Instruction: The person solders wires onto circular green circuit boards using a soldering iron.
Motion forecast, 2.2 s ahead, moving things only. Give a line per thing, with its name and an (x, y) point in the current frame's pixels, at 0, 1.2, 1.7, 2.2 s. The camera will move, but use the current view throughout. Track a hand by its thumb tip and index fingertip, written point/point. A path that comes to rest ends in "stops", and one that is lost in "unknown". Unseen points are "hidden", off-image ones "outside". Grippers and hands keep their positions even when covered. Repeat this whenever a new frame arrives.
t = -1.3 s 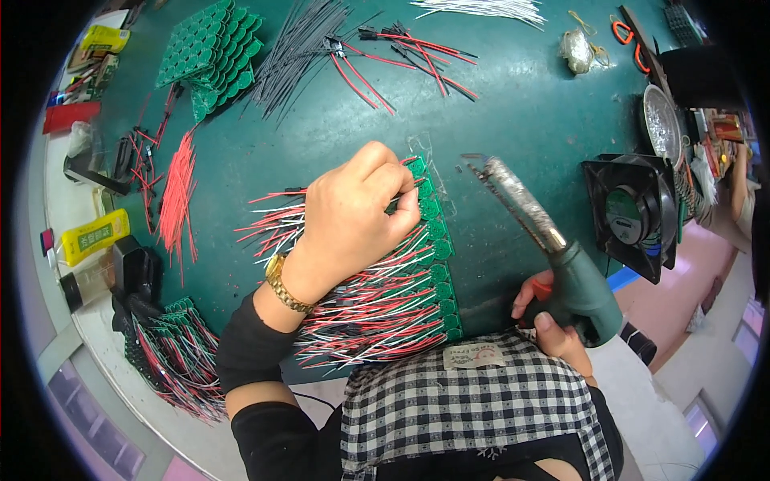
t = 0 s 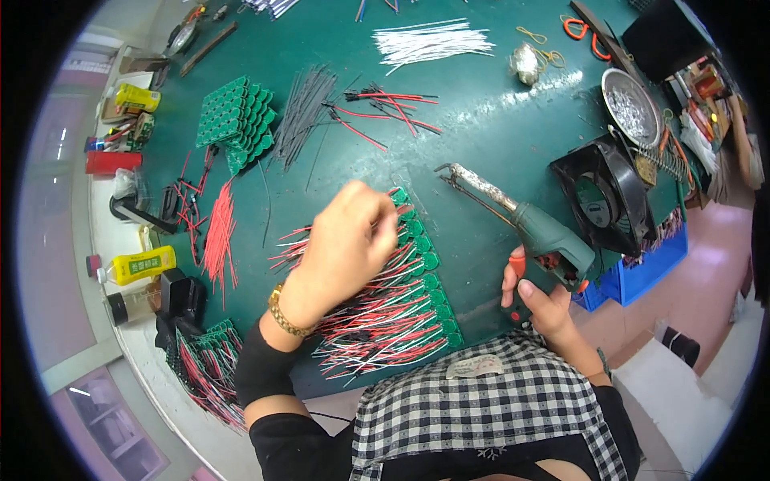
green soldering gun: (532, 226) (528, 284) (537, 278) (529, 281)
left hand: (387, 217)/(386, 214) (398, 230)/(394, 230) (401, 233)/(400, 230) (405, 228)/(405, 229)
right hand: (519, 284)/(515, 250) (517, 338)/(511, 328) (520, 324)/(518, 311) (521, 332)/(515, 312)

